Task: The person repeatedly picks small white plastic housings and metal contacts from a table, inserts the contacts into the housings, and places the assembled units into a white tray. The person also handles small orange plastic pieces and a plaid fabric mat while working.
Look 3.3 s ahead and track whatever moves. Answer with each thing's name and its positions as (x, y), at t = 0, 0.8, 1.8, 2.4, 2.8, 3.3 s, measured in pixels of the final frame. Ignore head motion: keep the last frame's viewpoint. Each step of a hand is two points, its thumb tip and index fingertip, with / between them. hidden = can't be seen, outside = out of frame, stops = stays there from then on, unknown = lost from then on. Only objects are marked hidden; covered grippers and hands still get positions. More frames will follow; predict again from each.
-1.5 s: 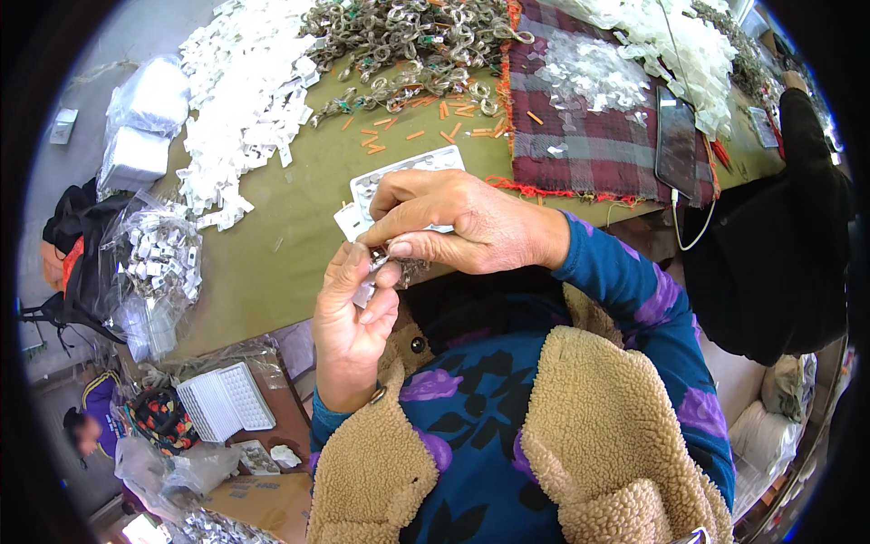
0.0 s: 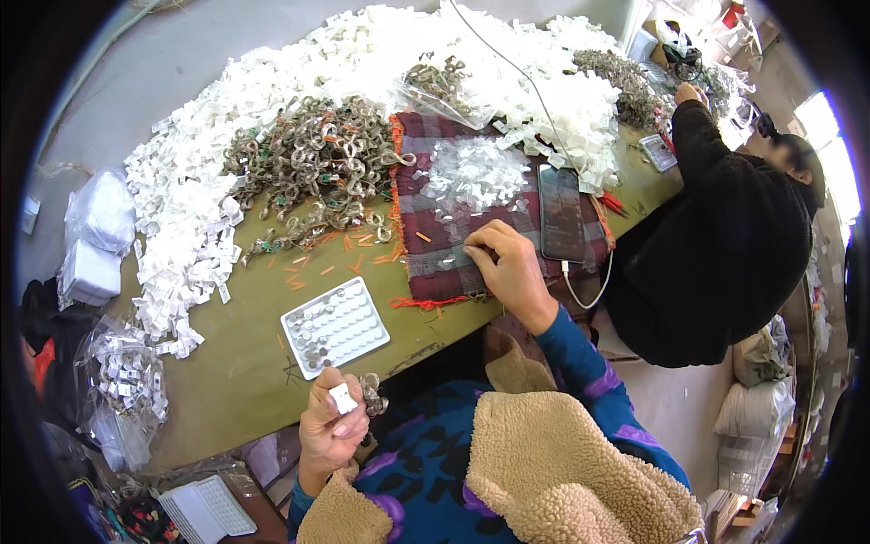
white plastic housing with coiled LED wire: (353, 397) (346, 396) (334, 406) (349, 395) (245, 383) hidden
small clear plastic tab: (465, 246) (402, 329) (336, 398) hidden hidden hidden
left hand: (321, 398)/(337, 390) (318, 398)/(328, 383) (311, 401)/(327, 396) (336, 388)/(341, 383) (259, 383)/(244, 372) (186, 309)/(181, 312)
right hand: (467, 250)/(469, 245) (407, 321)/(405, 317) (346, 400)/(339, 392) (357, 388)/(351, 380) (383, 342)/(378, 336) (419, 289)/(419, 284)

